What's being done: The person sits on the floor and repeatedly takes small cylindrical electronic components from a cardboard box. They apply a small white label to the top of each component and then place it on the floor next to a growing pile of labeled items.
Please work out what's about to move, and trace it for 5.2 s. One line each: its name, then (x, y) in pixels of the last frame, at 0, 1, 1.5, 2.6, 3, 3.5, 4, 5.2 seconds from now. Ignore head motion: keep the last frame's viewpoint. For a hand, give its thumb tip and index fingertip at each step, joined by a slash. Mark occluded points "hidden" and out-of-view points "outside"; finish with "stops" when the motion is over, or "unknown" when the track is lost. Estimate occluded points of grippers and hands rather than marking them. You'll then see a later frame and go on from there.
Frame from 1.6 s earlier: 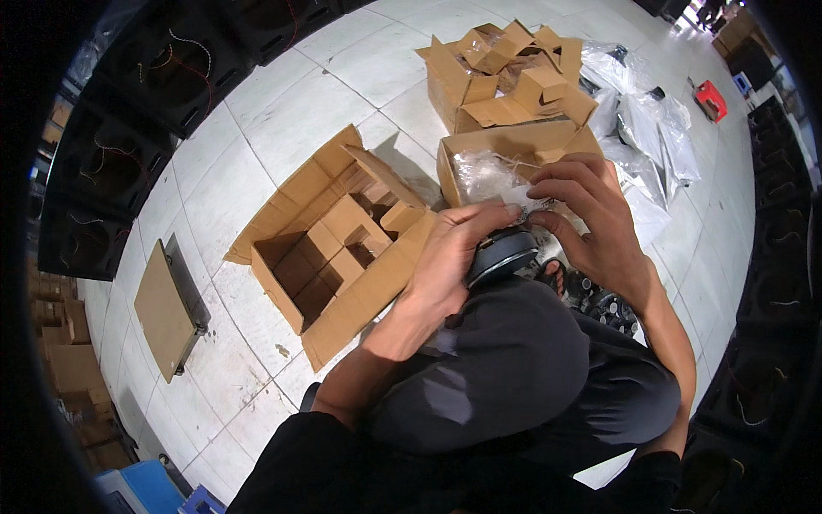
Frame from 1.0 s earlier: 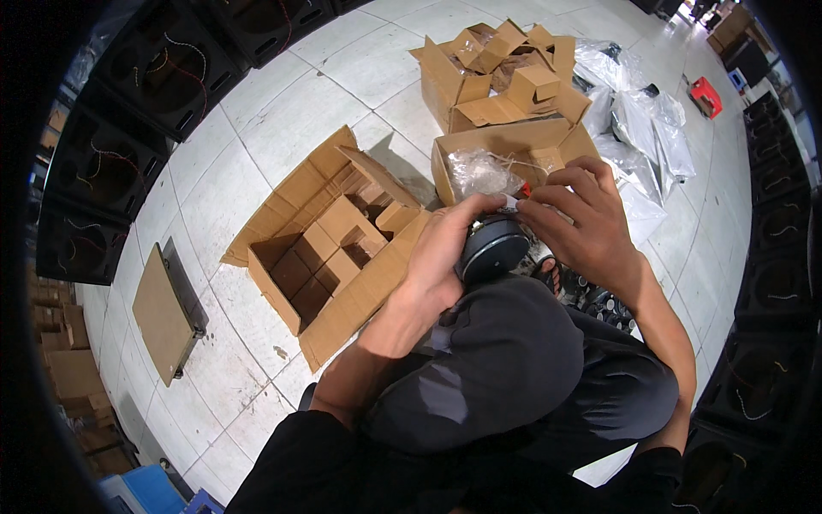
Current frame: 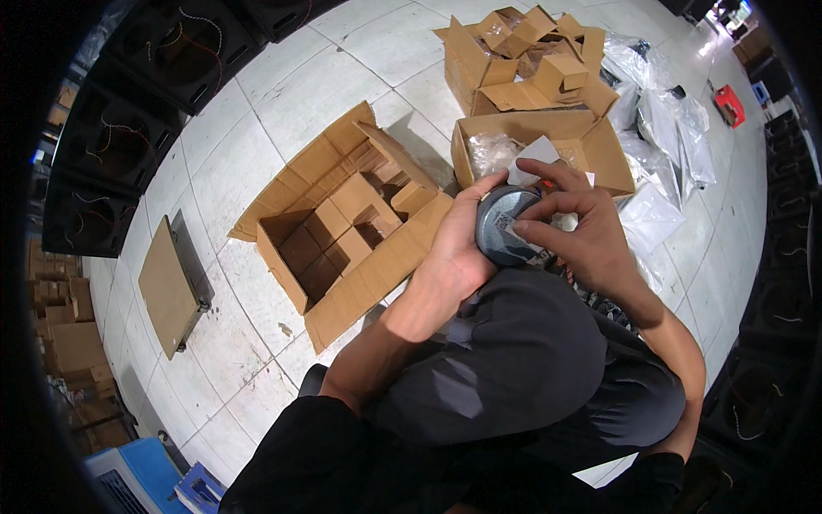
round metal speaker driver: (509, 226) (492, 226) (484, 211) (583, 353) (572, 339) hidden hidden hidden
white label backing sheet: (533, 159) (510, 161) (488, 146) (526, 164) (525, 165) (579, 200) (572, 191) hidden
cardboard divider insert: (362, 213) (362, 213) (362, 213) (362, 213) (362, 213) (362, 213) (362, 213) (378, 207)
left hand: (502, 171)/(524, 184) (485, 178)/(511, 185) (464, 164)/(495, 171) (521, 152)/(515, 158) (518, 155)/(511, 165) (555, 191)/(552, 194) (543, 190)/(543, 185) (369, 220)/(347, 183)
right hand: (528, 235)/(529, 222) (557, 228)/(565, 176) (527, 234)/(512, 187) (569, 360)/(599, 344) (557, 347)/(586, 330) (634, 302)/(648, 289) (587, 199)/(589, 185) (576, 273)/(571, 245)

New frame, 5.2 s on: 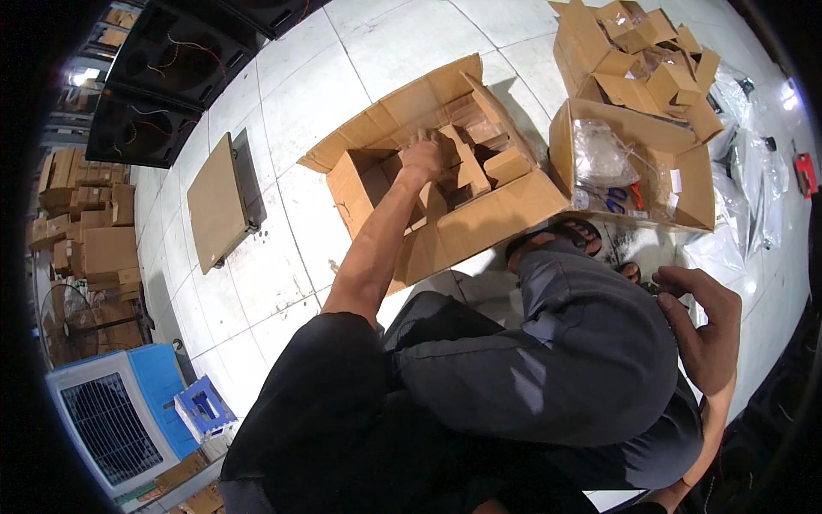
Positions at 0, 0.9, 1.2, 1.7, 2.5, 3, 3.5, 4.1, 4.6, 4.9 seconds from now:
cardboard divider insert: (460, 164) (459, 168) (481, 162) (461, 169) (459, 165) (462, 168) (473, 168) (462, 169) stops
left hand: (447, 176)/(432, 134) (433, 156)/(420, 151) (458, 126)/(459, 135) (434, 155)/(418, 145) (431, 157)/(419, 130) (431, 154)/(420, 131) (430, 144)/(425, 128) (448, 151)/(433, 139) (455, 170)/(446, 178) (443, 168)/(438, 164)
right hand: (664, 301)/(667, 272) (666, 297)/(666, 278) (665, 304)/(668, 283) (662, 309)/(658, 285) (658, 307)/(653, 282) (662, 311)/(656, 286) (666, 307)/(666, 284) (673, 304)/(672, 285) stops

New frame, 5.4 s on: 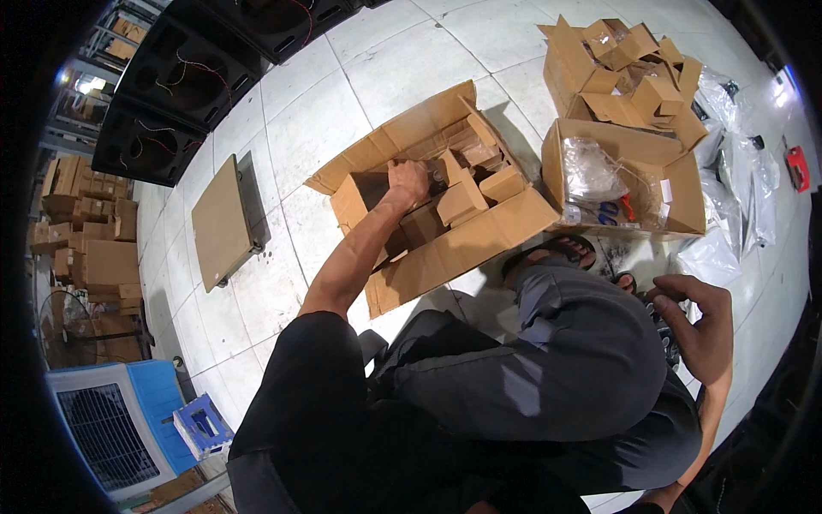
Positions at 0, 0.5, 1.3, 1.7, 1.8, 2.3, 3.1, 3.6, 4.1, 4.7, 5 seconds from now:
round metal speaker driver: hidden hidden hidden (451, 174) (451, 174) hidden hidden (433, 148) (549, 198) (526, 201) (518, 209)
clear plastic bag: hidden (429, 157) (428, 150) (546, 132) (618, 138) (602, 171) (602, 171) hidden hidden hidden hidden
left hand: (425, 179)/(419, 175) (443, 178)/(441, 163) (445, 179)/(433, 162) (535, 147)/(514, 98) (570, 146)/(554, 97) (434, 179)/(431, 177) (444, 181)/(430, 176) (412, 144)/(424, 147) (527, 181)/(557, 189) (494, 202)/(514, 178) (503, 165)/(540, 176)
right hand: (662, 301)/(661, 282) (661, 303)/(658, 282) (662, 306)/(665, 288) (654, 303)/(656, 287) (657, 307)/(658, 289) (659, 312)/(659, 293) (665, 312)/(665, 293) (656, 306)/(656, 290) (632, 294)/(634, 289) (651, 236)/(651, 230) (624, 200)/(625, 198)

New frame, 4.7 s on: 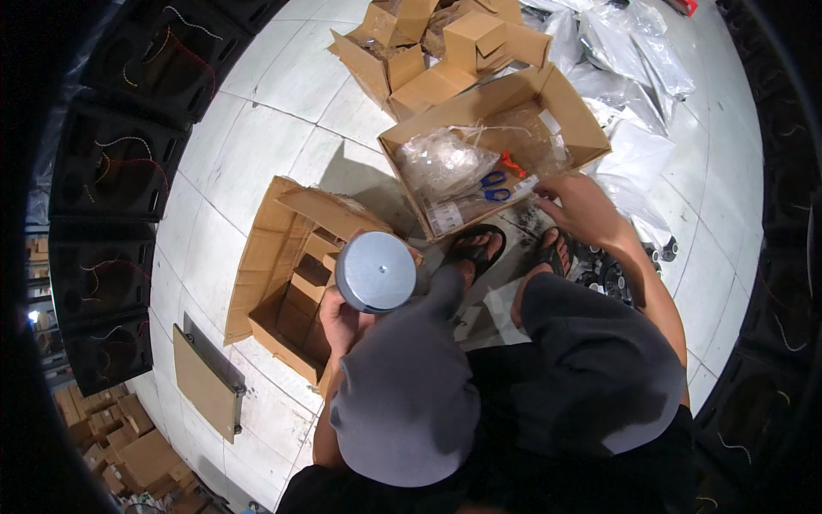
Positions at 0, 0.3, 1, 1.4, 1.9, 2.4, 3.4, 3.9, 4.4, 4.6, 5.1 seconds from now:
round metal speaker driver: (376, 271) (370, 290) (386, 278) (394, 272) (398, 272) (398, 271) (443, 238) (491, 243) (490, 249) (491, 253) (462, 230)
white barcode label sheet: (524, 188) (524, 188) (524, 188) (524, 188) (524, 188) (523, 183) (497, 157) (483, 186) (506, 210) (509, 209) (458, 178)
left hand: (343, 300)/(351, 260) (329, 262)/(372, 241) (338, 248)/(387, 232) (349, 239)/(397, 233) (350, 238)/(402, 223) (348, 238)/(403, 226) (414, 184)/(448, 198) (485, 199)/(490, 194) (490, 206)/(501, 206) (494, 209)/(502, 211) (442, 194)/(462, 196)
right hand: (539, 202)/(539, 192) (502, 166)/(503, 161) (555, 130)/(556, 124) (561, 145)/(558, 140) (547, 166)/(547, 164) (534, 176)/(535, 176) (517, 172)/(523, 162) (515, 204)/(515, 186) (505, 207)/(504, 188) (508, 197)/(503, 193) (505, 216)/(489, 204)

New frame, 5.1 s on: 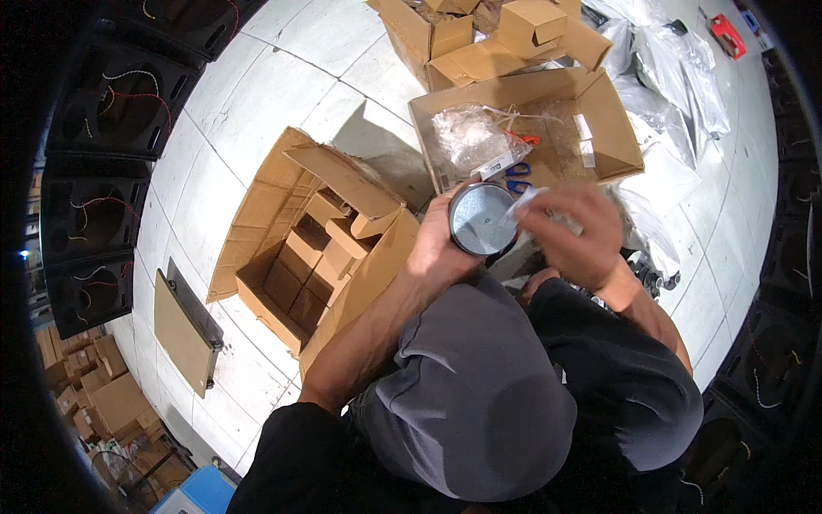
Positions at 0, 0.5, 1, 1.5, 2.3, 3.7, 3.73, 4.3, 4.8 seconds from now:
round metal speaker driver: (484, 220) (484, 220) (485, 220) (488, 221) (486, 229) (563, 277) (562, 275) hidden hidden
white barcode label sheet: (496, 166) (500, 169) (499, 168) (502, 172) (565, 149) (567, 245) (566, 244) (601, 237) (733, 195)
cardboard divider insert: (326, 249) (326, 249) (326, 249) (326, 249) (326, 249) (326, 249) (326, 249) (326, 249) (341, 229)
left hand: (472, 179)/(494, 185) (472, 181)/(492, 181) (468, 181)/(491, 178) (474, 179)/(494, 183) (483, 178)/(504, 192) (567, 261)/(563, 252) (568, 267)/(565, 260) (377, 171)/(382, 158) (328, 254)/(296, 231)
right hand: (542, 219)/(530, 204) (512, 253)/(491, 234) (517, 251)/(520, 193) (491, 229)/(531, 145) (592, 170)/(582, 170) (579, 250)/(577, 250) (577, 252)/(576, 251) (608, 250)/(608, 249) (751, 226)/(735, 211)

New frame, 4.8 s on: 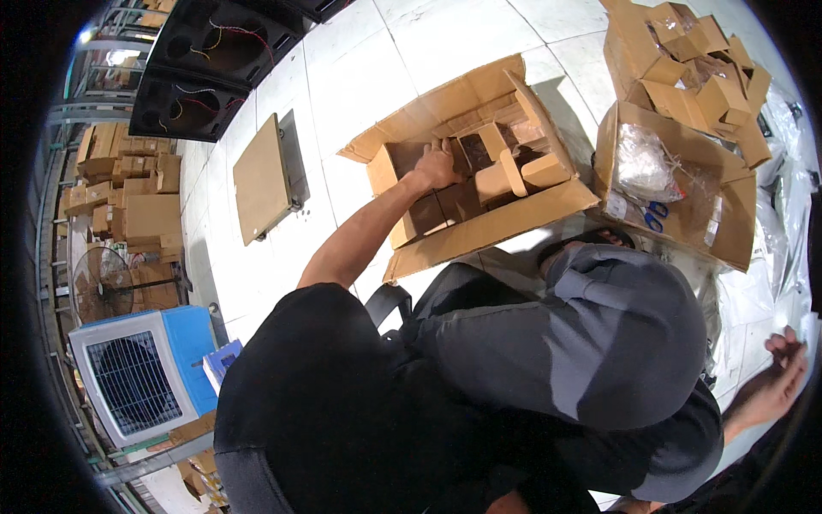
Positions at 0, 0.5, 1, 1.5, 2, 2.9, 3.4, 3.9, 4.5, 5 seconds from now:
white barcode label sheet: (796, 321) (792, 241) (733, 217) (735, 240) (751, 252) (728, 238) (724, 237) (725, 243) (744, 249) (761, 242)
cardboard divider insert: (485, 167) (494, 167) (454, 161) (472, 155) (492, 165) (477, 166) stops
clear plastic bag: hidden hidden hidden hidden hidden hidden hidden hidden (432, 179) (608, 126)
left hand: (461, 181)/(440, 146) (462, 172)/(443, 140) (445, 144)/(449, 134) (437, 148)/(448, 154) (448, 146)/(459, 145) (459, 187)/(468, 179) (445, 184)/(446, 180) (468, 190)/(466, 181) (450, 201)/(445, 174) (585, 155)/(566, 95)

